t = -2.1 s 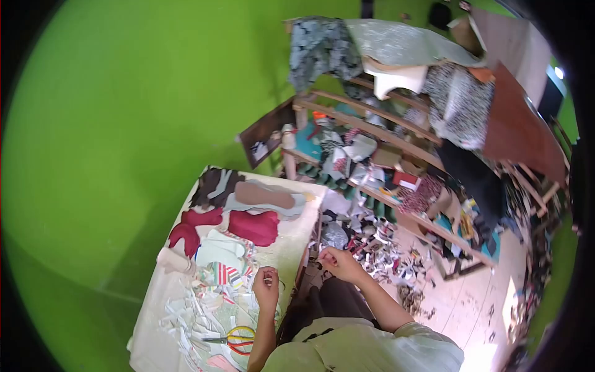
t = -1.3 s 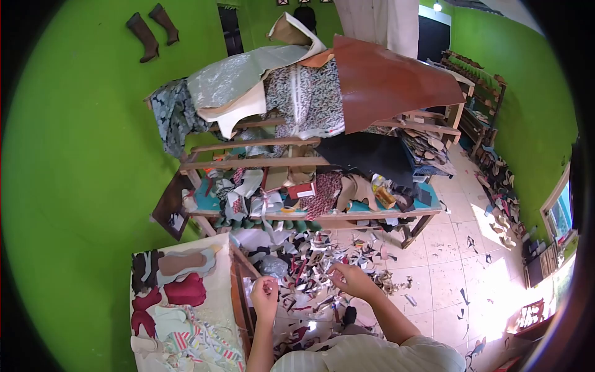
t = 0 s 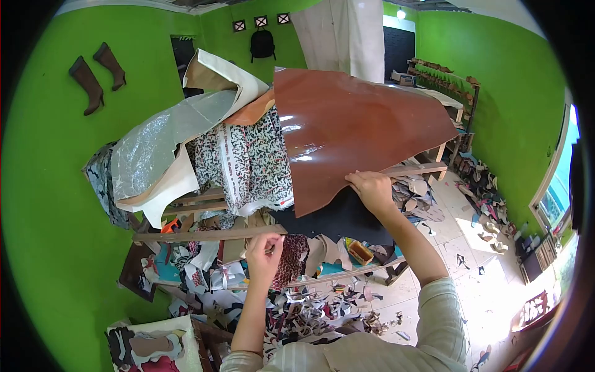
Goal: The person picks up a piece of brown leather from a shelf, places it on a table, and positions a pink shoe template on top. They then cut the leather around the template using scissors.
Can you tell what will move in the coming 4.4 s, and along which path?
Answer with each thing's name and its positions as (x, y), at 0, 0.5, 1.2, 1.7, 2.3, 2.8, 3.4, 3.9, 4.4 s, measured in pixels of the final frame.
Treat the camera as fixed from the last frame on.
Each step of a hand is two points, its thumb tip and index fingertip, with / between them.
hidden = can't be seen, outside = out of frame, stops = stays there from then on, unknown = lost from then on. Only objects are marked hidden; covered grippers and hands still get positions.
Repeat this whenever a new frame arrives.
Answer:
glossy brown leather sheet: (349, 126) (346, 123) (345, 121) (344, 118) (354, 116) (366, 104) (359, 169) (364, 181) (371, 200)
left hand: (281, 239)/(277, 239) (231, 123)/(220, 106) (223, 135)/(224, 130) (223, 129)/(221, 123) (306, 118)/(284, 87) (309, 98)/(321, 91) (305, 209)/(306, 200) (274, 228)/(285, 212) (327, 251)/(298, 232)
right hand: (357, 182)/(352, 177) (333, 182)/(324, 171) (332, 179)/(318, 170) (333, 173)/(320, 162) (370, 146)/(361, 126) (429, 138)/(417, 120) (417, 192)/(415, 179) (421, 216)/(417, 206) (437, 228)/(434, 218)

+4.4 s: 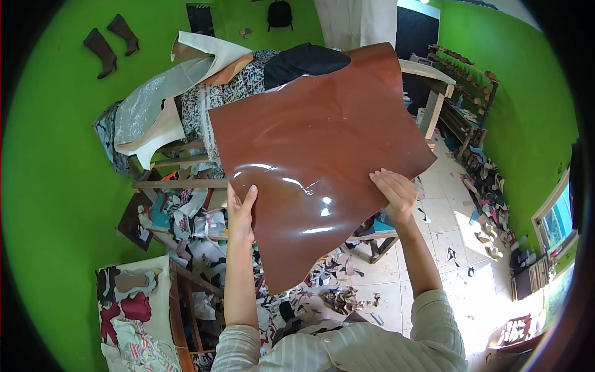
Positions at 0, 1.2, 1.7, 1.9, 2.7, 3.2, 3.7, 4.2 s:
glossy brown leather sheet: (321, 153) (307, 187) (297, 190) (287, 219) (262, 247) (217, 271) (110, 353) hidden
left hand: (257, 187)/(239, 170) (239, 225)/(227, 209) (236, 233)/(222, 216) (234, 224)/(221, 209) (213, 266)/(188, 244) (181, 296)/(159, 280) (110, 362)/(97, 346) unknown
right hand: (382, 189)/(377, 176) (375, 226)/(372, 211) (360, 228)/(352, 214) (357, 213)/(349, 198) (339, 210)/(330, 198) (276, 232)/(270, 220) (83, 331)/(72, 318) unknown

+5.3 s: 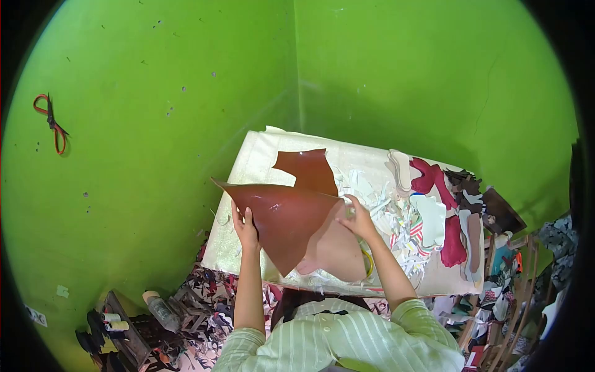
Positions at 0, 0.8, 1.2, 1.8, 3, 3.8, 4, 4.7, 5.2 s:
glossy brown leather sheet: (297, 216) (290, 169) (307, 173) (333, 207) (341, 212) (344, 211) (344, 206) (343, 212) (344, 212)
pink shoe template: (306, 267) (306, 267) (306, 267) hidden hidden (290, 226) (296, 228) (299, 230) (302, 236)
left hand: (250, 209)/(236, 198) (240, 201)/(212, 196) (275, 224)/(251, 214) (318, 259)/(307, 250) (290, 264)/(286, 255) (281, 237)/(274, 234) (289, 240)/(282, 234) (296, 239)/(289, 230) (297, 242)/(299, 238)
right hand: (340, 218)/(345, 200) (364, 134)/(359, 127) (392, 125)/(388, 120) (381, 218)/(387, 207) (377, 240)/(375, 231) (371, 256)/(382, 248) (361, 257)/(377, 241) (337, 263)/(346, 250) (301, 243)/(303, 247)

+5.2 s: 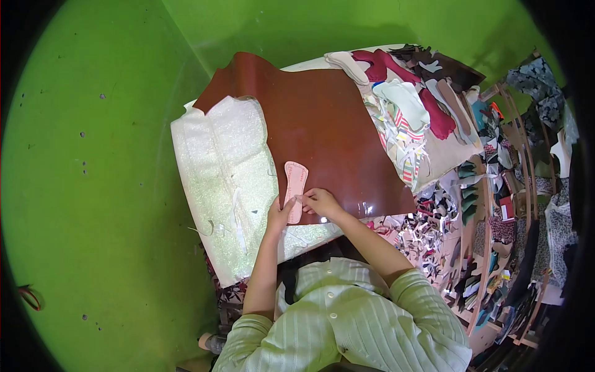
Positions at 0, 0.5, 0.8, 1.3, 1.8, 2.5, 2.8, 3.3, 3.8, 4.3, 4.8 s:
glossy brown leather sheet: (321, 139) (322, 143) (322, 143) (324, 145) (324, 146) (325, 148) (325, 147) (323, 149) (321, 152) (320, 151) (316, 152)
pink shoe template: (295, 191) (296, 196) (297, 196) (297, 195) (298, 193) (301, 190) (300, 191) (294, 190) (289, 195) (291, 200) (288, 202)
scissors with orange and yellow handles: hidden hidden hidden hidden hidden hidden hidden hidden (399, 173) (411, 170) (387, 178)
left hand: (294, 199)/(292, 193) (297, 207)/(294, 195) (300, 209)/(293, 195) (298, 207)/(295, 198) (297, 206)/(294, 197) (297, 202)/(294, 191) (295, 202)/(290, 192) (287, 200)/(284, 191) (282, 206)/(279, 198) (284, 209)/(281, 199) (283, 212)/(278, 200)
right hand: (299, 198)/(303, 200) (302, 184)/(308, 184) (304, 185)/(311, 185) (327, 192)/(333, 180) (398, 214)/(399, 212) (378, 197)/(383, 187) (370, 200)/(379, 181) (370, 189)/(370, 177) (403, 179)/(405, 173) (398, 190)/(404, 188) (386, 198)/(395, 194)

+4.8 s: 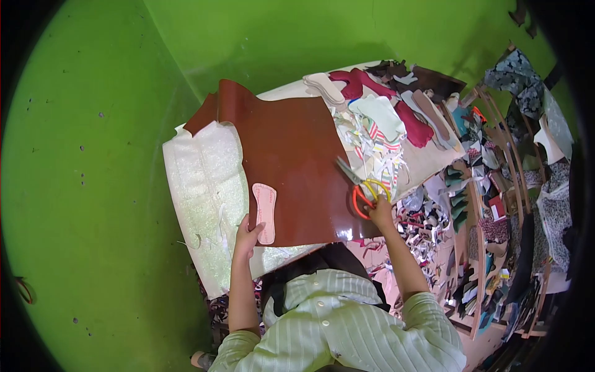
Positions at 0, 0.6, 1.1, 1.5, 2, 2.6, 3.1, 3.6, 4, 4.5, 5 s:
glossy brown leather sheet: (293, 167) (313, 149) (311, 149) (313, 144) (315, 145) (319, 134) (319, 133) (318, 132) (317, 134) stops
pink shoe template: (266, 212) (303, 202) (301, 201) (308, 191) (307, 196) (317, 171) (326, 169) (327, 168) (327, 169) (322, 172) (318, 172)
scissors with orange and yellow handles: (362, 187) (388, 129) (389, 143) (408, 147) (386, 183) (394, 220) (379, 214) (378, 213) (378, 212) (370, 209) (363, 200)
left hand: (264, 225)/(259, 213) (308, 215)/(302, 202) (307, 212)/(299, 202) (316, 202)/(306, 193) (313, 205)/(304, 197) (326, 181)/(314, 172) (336, 179)/(322, 171) (337, 178)/(323, 170) (337, 181)/(322, 172) (334, 181)/(321, 173) (330, 183)/(314, 176)
right hand: (365, 207)/(374, 203) (399, 145)/(404, 138) (390, 155)/(393, 148) (402, 164)/(407, 154) (387, 203)/(386, 193) (409, 226)/(399, 237) (393, 211)/(380, 235) (386, 218)/(380, 236) (386, 215)/(379, 234) (377, 214)/(373, 231) (371, 197)/(364, 220)

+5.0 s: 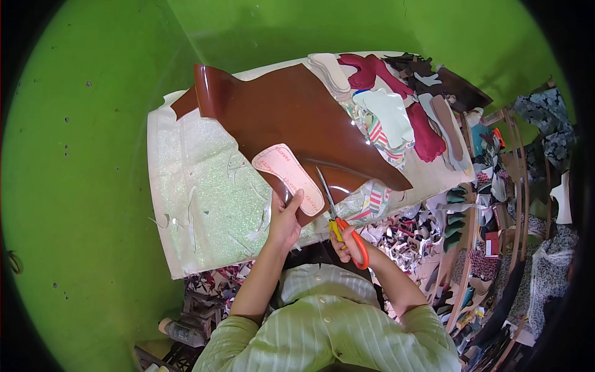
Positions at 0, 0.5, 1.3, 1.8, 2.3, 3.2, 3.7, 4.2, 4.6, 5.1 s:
glossy brown leather sheet: (294, 128) (292, 129) (288, 134) (288, 132) (288, 132) (287, 135) stops
pink shoe template: (291, 176) (290, 183) (284, 190) (288, 189) (288, 191) (281, 192) (279, 193) (275, 192) (277, 192) (279, 192)
scissors with orange and yellow handles: (337, 219) (333, 219) (324, 219) (324, 215) (324, 219) (326, 224) (324, 223) (317, 221) stops
left hand: (302, 193)/(287, 178) (300, 198)/(289, 184) (294, 206)/(279, 187) (298, 206)/(281, 184) (296, 208)/(281, 187) (290, 210)/(276, 188) (289, 209)/(274, 186) (283, 209)/(268, 186) (287, 209)/(270, 185) (289, 208)/(272, 186)
right hand: (346, 221)/(334, 240) (347, 215)/(333, 241) (340, 211)/(323, 240) (338, 209)/(322, 235) (339, 208)/(320, 239) (352, 208)/(325, 248) (320, 235)/(326, 229) (330, 221)/(314, 240) (328, 211)/(312, 236) (325, 215)/(313, 243)

